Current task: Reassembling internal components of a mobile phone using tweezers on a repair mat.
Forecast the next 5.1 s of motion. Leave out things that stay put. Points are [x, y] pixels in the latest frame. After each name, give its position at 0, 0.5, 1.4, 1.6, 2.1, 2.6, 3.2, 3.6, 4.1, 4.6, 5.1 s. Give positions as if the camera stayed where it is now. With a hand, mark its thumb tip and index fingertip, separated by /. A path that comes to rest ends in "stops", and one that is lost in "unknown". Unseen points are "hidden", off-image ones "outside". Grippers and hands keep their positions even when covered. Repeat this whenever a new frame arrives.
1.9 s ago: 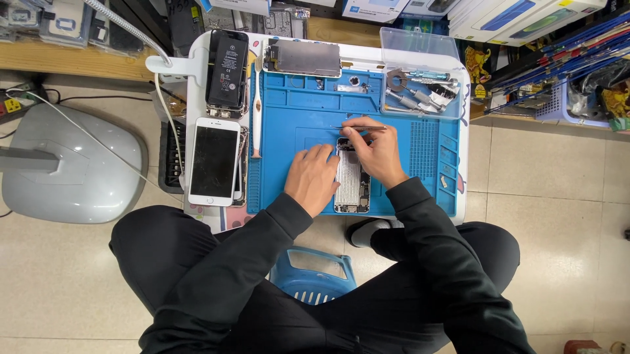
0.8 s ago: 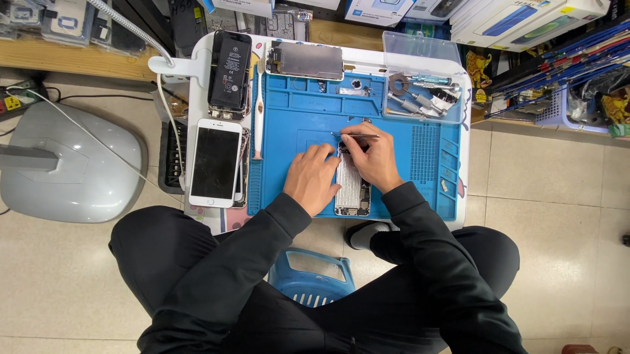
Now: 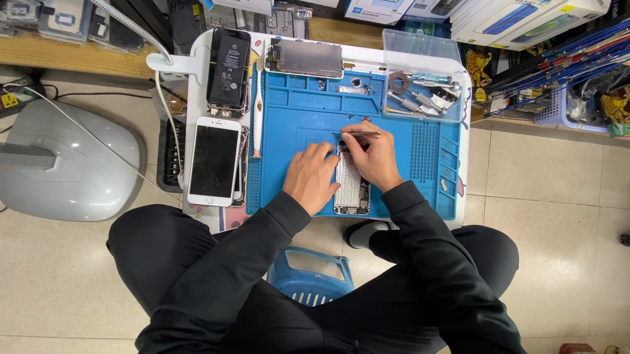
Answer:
metal tweezers: [359, 134] [385, 133] [420, 141] [419, 142] [417, 135] stops
gray precision screwdriver: [426, 100] [426, 100] [426, 100] [426, 100] [426, 100] [427, 102] [433, 115] [407, 132] [369, 135] [365, 135] [364, 135]
left hand: [335, 184]/[335, 162] [335, 184]/[335, 162] [350, 186]/[346, 153] stops
right hand: [347, 134]/[342, 133] [363, 131]/[359, 126] [406, 161]/[396, 142] [406, 160]/[393, 142] [419, 129]/[412, 118] [426, 108]/[431, 100] [423, 117]/[429, 111] [393, 133]/[396, 130] [357, 138]/[356, 135] [351, 138]/[353, 134] [351, 139]/[352, 135]

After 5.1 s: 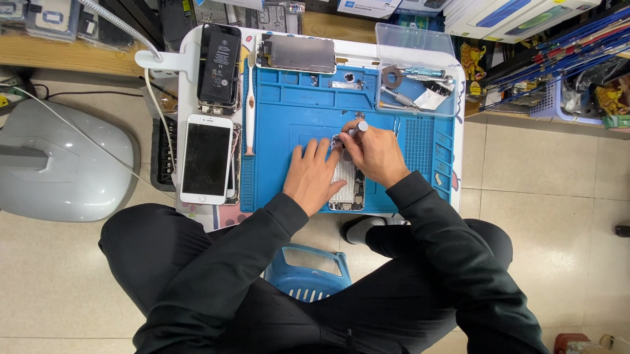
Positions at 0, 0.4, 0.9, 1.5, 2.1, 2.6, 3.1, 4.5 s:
right hand: [345, 134]/[346, 130] [344, 133]/[345, 129] [339, 135]/[342, 132] [340, 137]/[345, 131] [344, 133]/[347, 128] [343, 134]/[345, 129] [341, 136]/[342, 118] [349, 132]/[348, 123]

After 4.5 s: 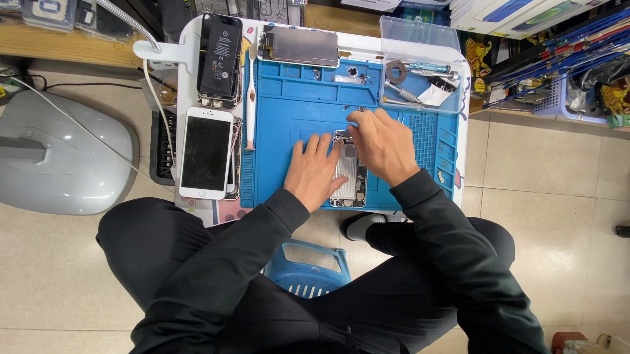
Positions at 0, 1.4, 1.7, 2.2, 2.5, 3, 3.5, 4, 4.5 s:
gray precision screwdriver: [351, 128] [350, 128] [351, 128] [353, 130] [357, 134] [359, 132] [396, 111] [436, 91] [434, 92]
right hand: [351, 127]/[350, 118] [355, 126]/[350, 123] [354, 126]/[350, 124] [355, 129]/[347, 122] [348, 133]/[349, 120] [352, 134]/[354, 120] [382, 110]/[394, 106] [428, 93]/[431, 85] [429, 92]/[428, 89]

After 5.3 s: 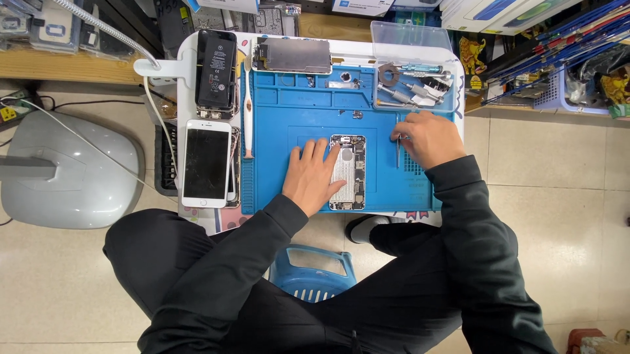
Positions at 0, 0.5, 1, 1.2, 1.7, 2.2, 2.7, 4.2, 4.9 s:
metal tweezers: [398, 140] [399, 134] [415, 113] [408, 110] [360, 133] [352, 138] [351, 139] [354, 132] [370, 123]
left hand: [345, 181]/[335, 148] [345, 181]/[337, 149] [345, 181]/[336, 148] [345, 182]/[336, 149] [345, 182]/[336, 149] [345, 182]/[336, 149] [345, 182]/[336, 150] [345, 181]/[336, 148] [336, 158]/[330, 140]
right hand: [406, 141]/[400, 135] [397, 135]/[396, 130] [411, 121]/[417, 125] [396, 116]/[398, 120] [353, 139]/[352, 135] [351, 141]/[347, 137] [352, 142]/[346, 137] [350, 136]/[347, 135] [360, 128]/[353, 127]

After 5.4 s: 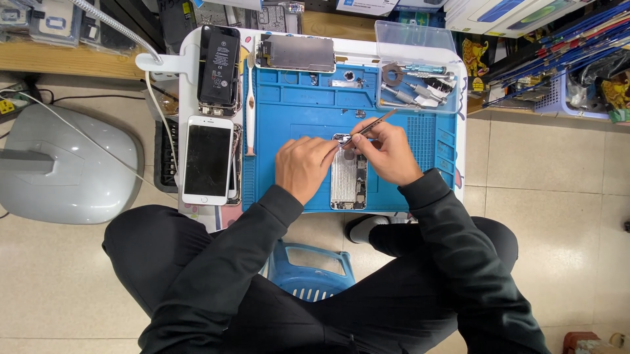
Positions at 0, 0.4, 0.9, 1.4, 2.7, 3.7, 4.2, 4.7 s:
metal tweezers: [370, 127] [371, 126] [381, 140] [380, 144] [350, 128] [344, 128] [356, 124] [371, 138]
left hand: [334, 148]/[337, 144] [335, 147]/[338, 143] [333, 142]/[336, 138] [333, 142]/[337, 138] [326, 160]/[320, 146] [325, 161]/[319, 151] [326, 161]/[318, 151] [331, 163]/[318, 151]
right hand: [354, 135]/[348, 135] [357, 133]/[352, 132] [359, 138]/[354, 136] [356, 140]/[352, 140] [335, 129]/[333, 123] [331, 129]/[329, 123] [339, 128]/[336, 122] [362, 141]/[360, 136]

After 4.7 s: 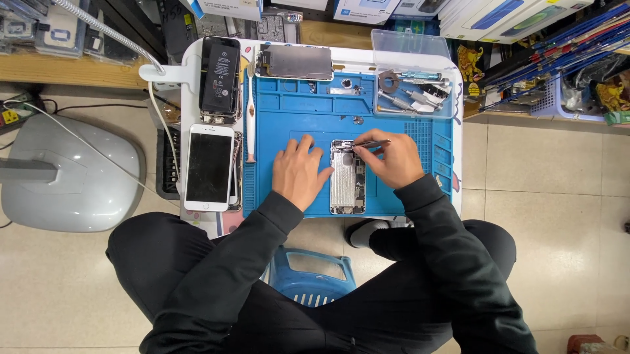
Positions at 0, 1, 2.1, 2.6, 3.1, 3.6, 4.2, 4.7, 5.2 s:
metal tweezers: [369, 144] [367, 142] [374, 137] [378, 128] [358, 124] stops
small silver metal bracket: [345, 146] [345, 146] [340, 144] [338, 133] [323, 132] stops
left hand: [330, 169]/[318, 157] [331, 169]/[318, 155] [329, 144]/[331, 145] [322, 134]/[313, 128] [315, 156]/[310, 127] [318, 157]/[314, 131] stops
right hand: [360, 147]/[358, 142] [357, 145]/[353, 142] [352, 139]/[349, 138] [357, 130]/[355, 130] [339, 124]/[337, 125] stops

